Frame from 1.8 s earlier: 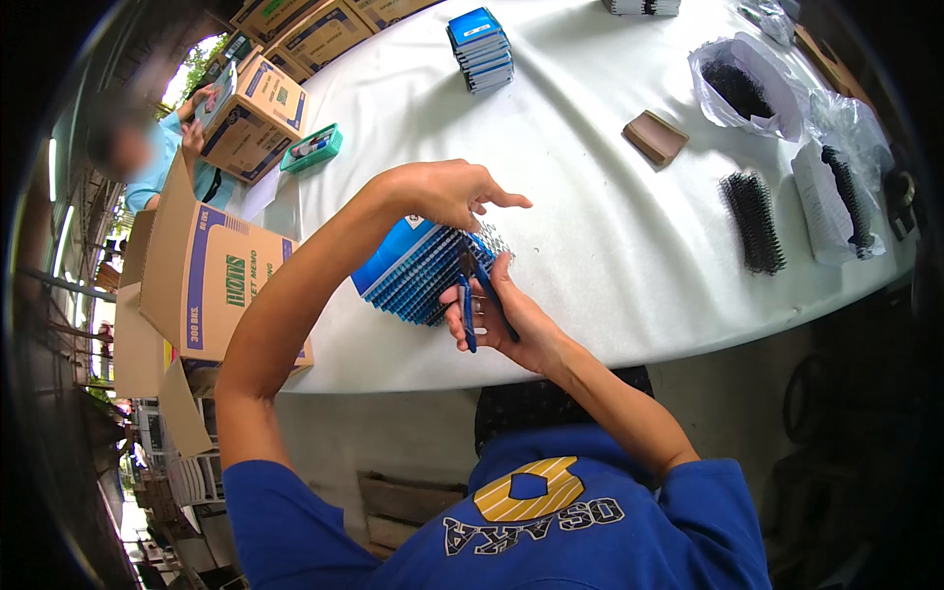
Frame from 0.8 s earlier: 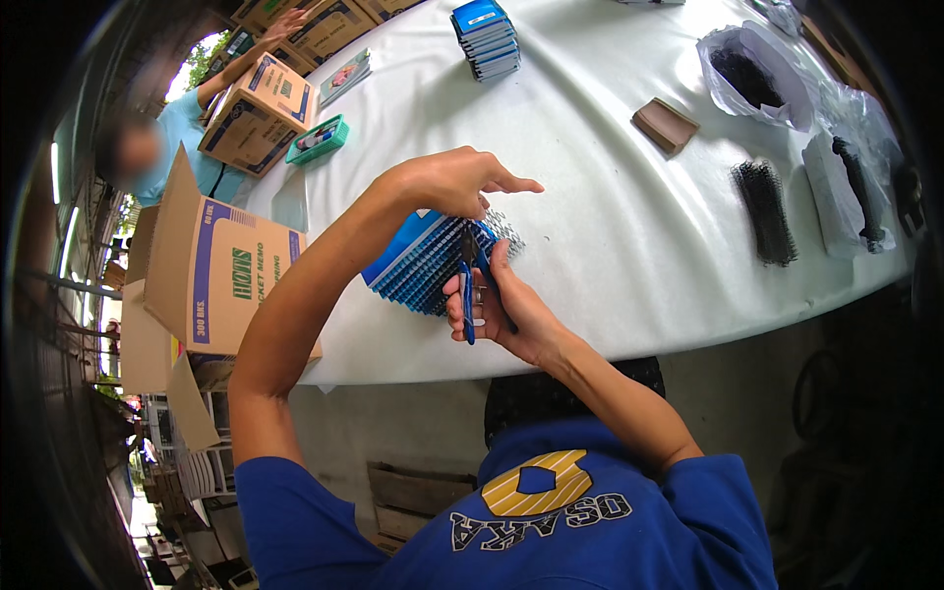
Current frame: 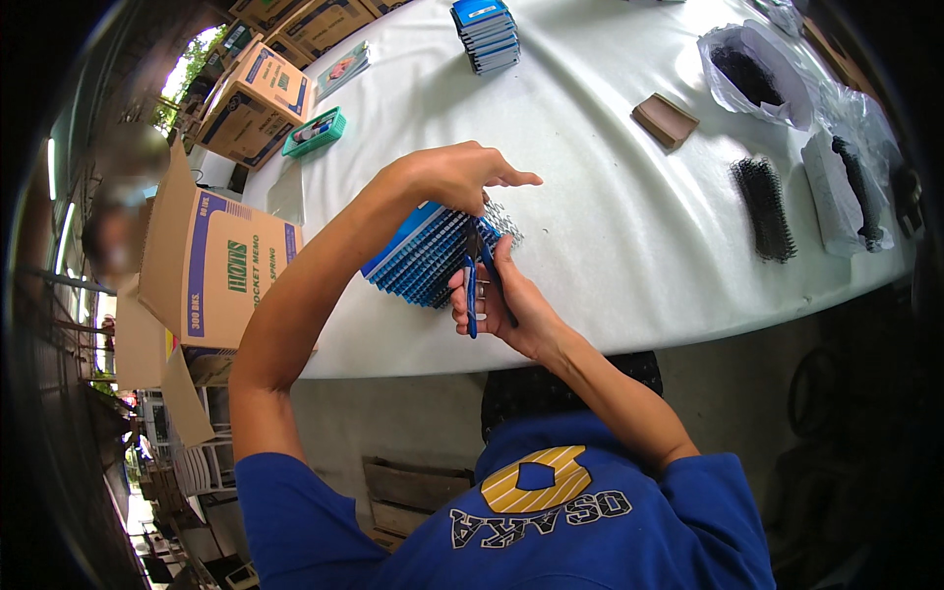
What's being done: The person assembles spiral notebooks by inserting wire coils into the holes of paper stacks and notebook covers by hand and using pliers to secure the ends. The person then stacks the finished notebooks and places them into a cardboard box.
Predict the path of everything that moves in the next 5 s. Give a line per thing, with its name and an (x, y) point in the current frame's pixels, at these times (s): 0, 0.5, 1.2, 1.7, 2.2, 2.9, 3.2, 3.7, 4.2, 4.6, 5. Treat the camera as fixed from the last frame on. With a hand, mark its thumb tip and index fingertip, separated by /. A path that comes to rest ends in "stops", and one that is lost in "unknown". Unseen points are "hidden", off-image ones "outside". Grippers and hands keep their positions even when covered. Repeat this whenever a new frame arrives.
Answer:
blue-handled pliers: (481, 273) (485, 274) (494, 275) (498, 280) (503, 287) (506, 286) (502, 280) (509, 283) stops
tall stack of blue spiral notebooks: (423, 254) (425, 255) (426, 246) (431, 244) (432, 241) (432, 243) (431, 243) (434, 240) (429, 234) stops
left hand: (474, 205)/(542, 177) (476, 208)/(544, 183) (485, 219)/(516, 217) (486, 222)/(513, 219) (490, 226)/(517, 223) (491, 230)/(514, 221) (492, 224)/(516, 217) (494, 220)/(517, 218) (500, 227)/(525, 223) (501, 226)/(522, 224) (499, 232)/(516, 228)
right hand: (509, 228)/(463, 284) (516, 230)/(470, 283) (521, 233)/(477, 287) (522, 239)/(480, 291) (525, 249)/(484, 301) (523, 242)/(486, 295) (519, 242)/(486, 294) (528, 242)/(487, 291) (532, 249)/(493, 303) stops

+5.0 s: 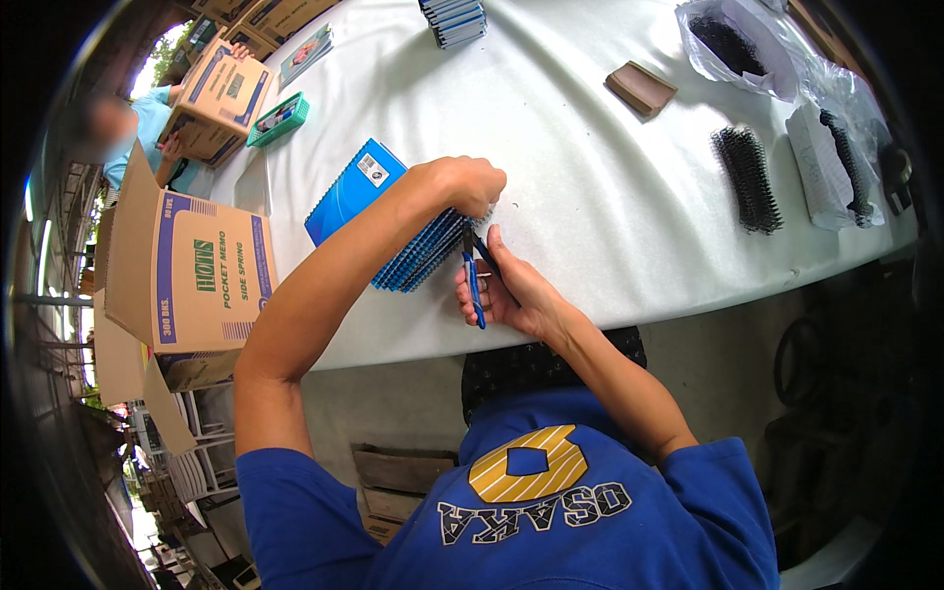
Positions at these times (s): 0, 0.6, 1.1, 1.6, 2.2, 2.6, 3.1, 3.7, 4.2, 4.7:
blue-handled pliers: (479, 270) (483, 266) (483, 271) (485, 264) (485, 274) (543, 276) (609, 204) (609, 204) (609, 204) (560, 224)
tall stack of blue spiral notebooks: (388, 215) (383, 214) (379, 212) (379, 211) (374, 215) (369, 211) (369, 211) (369, 211) (379, 226) (396, 194)
left hand: (467, 209)/(484, 204) (468, 207)/(488, 199) (472, 211)/(480, 203) (476, 217)/(482, 205) (478, 217)/(485, 209) (494, 214)/(505, 198) (484, 202)/(487, 141) (404, 315)/(345, 285) (426, 290)/(390, 270) (406, 250)/(379, 222)
right hand: (496, 224)/(462, 282) (498, 222)/(464, 276) (496, 229)/(462, 284) (500, 225)/(468, 275) (500, 228)/(465, 276) (545, 227)/(547, 280) (495, 248)/(499, 173) (616, 56)/(621, 37) (690, 38)/(697, 28) (598, 256)/(584, 212)

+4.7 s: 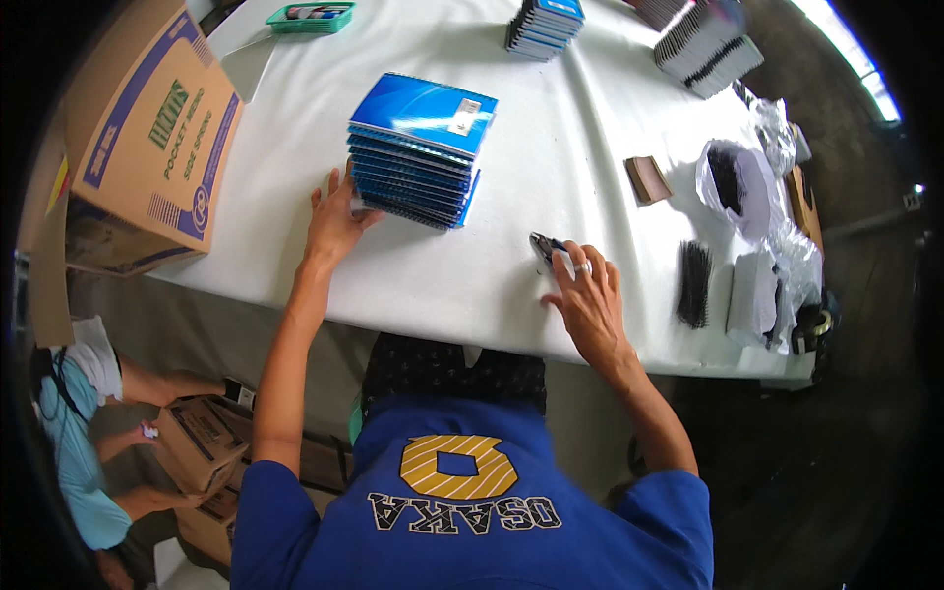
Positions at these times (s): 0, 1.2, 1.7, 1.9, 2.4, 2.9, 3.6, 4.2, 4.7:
blue-handled pliers: (555, 255) (472, 167) (473, 174) (474, 174) (473, 184) (464, 198) (467, 196) (456, 201) (453, 215)
tall stack of blue spiral notebooks: (417, 152) (428, 151) (435, 148) (439, 147) (439, 144) stops
left hand: (375, 209)/(362, 169) (461, 166)/(461, 125) (465, 174)/(465, 124) (467, 171)/(469, 122) (460, 177)/(464, 119) (458, 188)/(473, 111) (454, 189)/(473, 111) (454, 195)/(478, 111) (451, 199)/(479, 119)
right hand: (558, 294)/(565, 253) (534, 163)/(526, 144) (534, 168)/(506, 151) (531, 166)/(510, 148) (529, 170)/(494, 154) (520, 181)/(488, 160) (525, 181)/(494, 171) (510, 186)/(486, 180) (500, 192)/(477, 181)

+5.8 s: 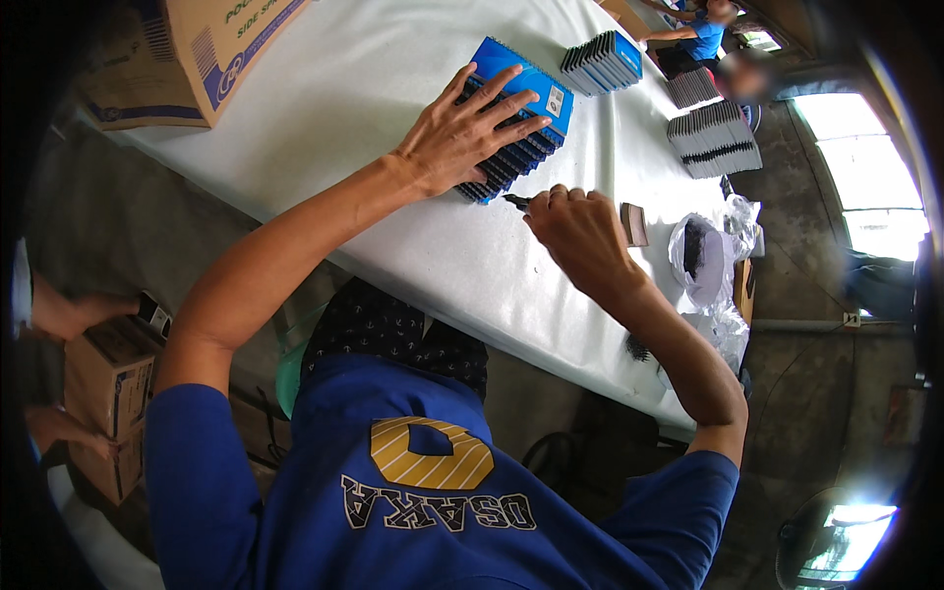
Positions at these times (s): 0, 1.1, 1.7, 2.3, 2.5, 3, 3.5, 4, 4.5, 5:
blue-handled pliers: (525, 204) (516, 195) (509, 197) (505, 201) hidden hidden hidden (503, 214) (552, 271) (552, 271)
tall stack of blue spiral notebooks: (509, 121) (507, 122) (505, 122) (504, 122) (503, 121) (502, 117) (502, 120) (500, 117) (494, 120) (494, 134)
right hand: (559, 230)/(561, 230) (537, 207)/(527, 196) (533, 205)/(522, 193) (523, 207)/(516, 185) (523, 203)/(507, 191) (521, 213)/(518, 205) (525, 209)/(510, 200) (514, 226)/(524, 210) (573, 56)/(562, 67) (550, 101)/(554, 115)

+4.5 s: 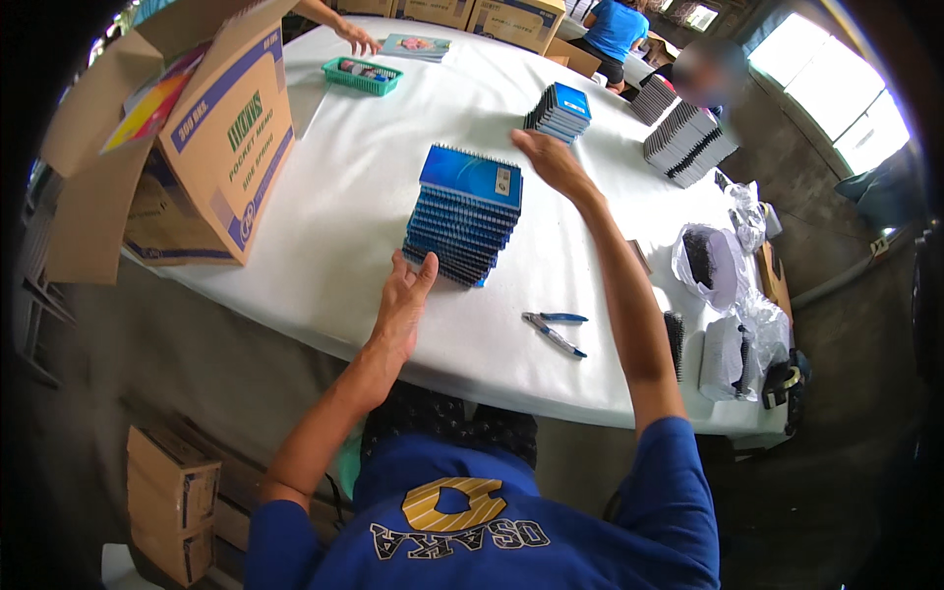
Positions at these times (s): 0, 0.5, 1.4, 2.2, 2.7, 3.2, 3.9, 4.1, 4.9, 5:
small bunch of blue spiral notebooks: hidden (515, 194) (527, 198) (553, 207) (543, 194) (546, 209) (567, 247) (587, 261) stops
left hand: (434, 256)/(395, 253) (479, 207)/(419, 171) (498, 207)/(477, 174) (532, 246)/(519, 184) (477, 212)/(441, 164) (499, 219)/(462, 168) (533, 266)/(527, 194) (546, 278)/(555, 209) (568, 269)/(560, 208) (560, 276)/(556, 218)
right hand: (509, 132)/(510, 143) (507, 179)/(521, 187) (545, 189)/(532, 196) (567, 209)/(553, 192) (551, 187)/(549, 199) (556, 203)/(547, 202) (607, 254)/(577, 230) (621, 285)/(592, 251) (588, 276)/(608, 248) (579, 281)/(596, 254)

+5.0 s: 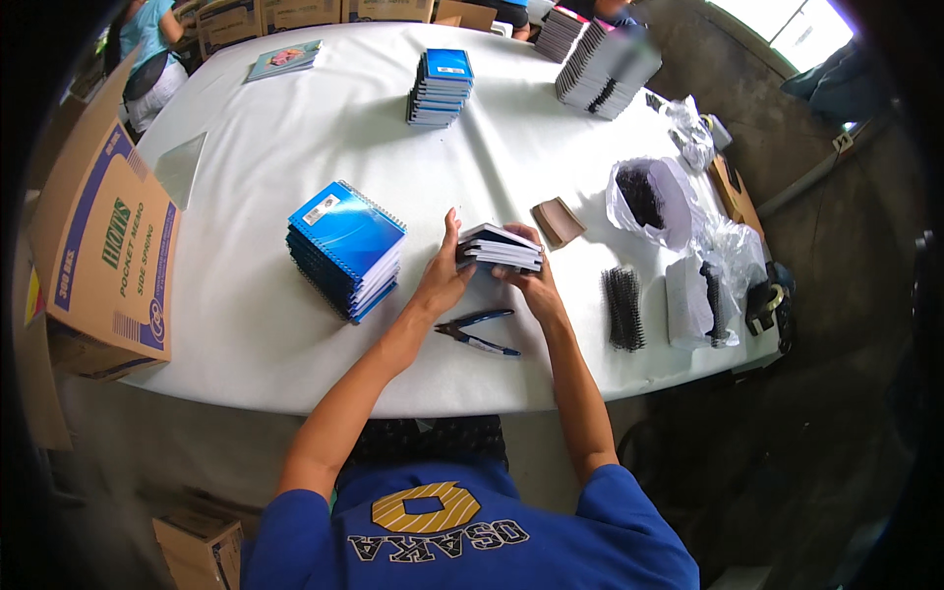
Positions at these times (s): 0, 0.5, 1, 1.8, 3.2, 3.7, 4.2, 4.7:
tall stack of blue spiral notebooks: (347, 249) (347, 249) (347, 249) (347, 249) (352, 255) (440, 133) stops
small bunch of blue spiral notebooks: (499, 249) (501, 235) (504, 216) (459, 45) (443, 55) stops
left hand: (474, 268)/(452, 206) (473, 254)/(473, 195) (497, 239)/(467, 191) (420, 46)/(422, 61) (303, 285)/(327, 300) (412, 122)/(419, 158) (379, 128)/(357, 149) unknown
right hand: (490, 273)/(506, 234) (489, 254)/(503, 222) (508, 217)/(501, 195) (477, 31)/(467, 33) (429, 214)/(391, 253) (481, 135)/(452, 158) (439, 263)/(445, 214) (480, 254)/(458, 197)

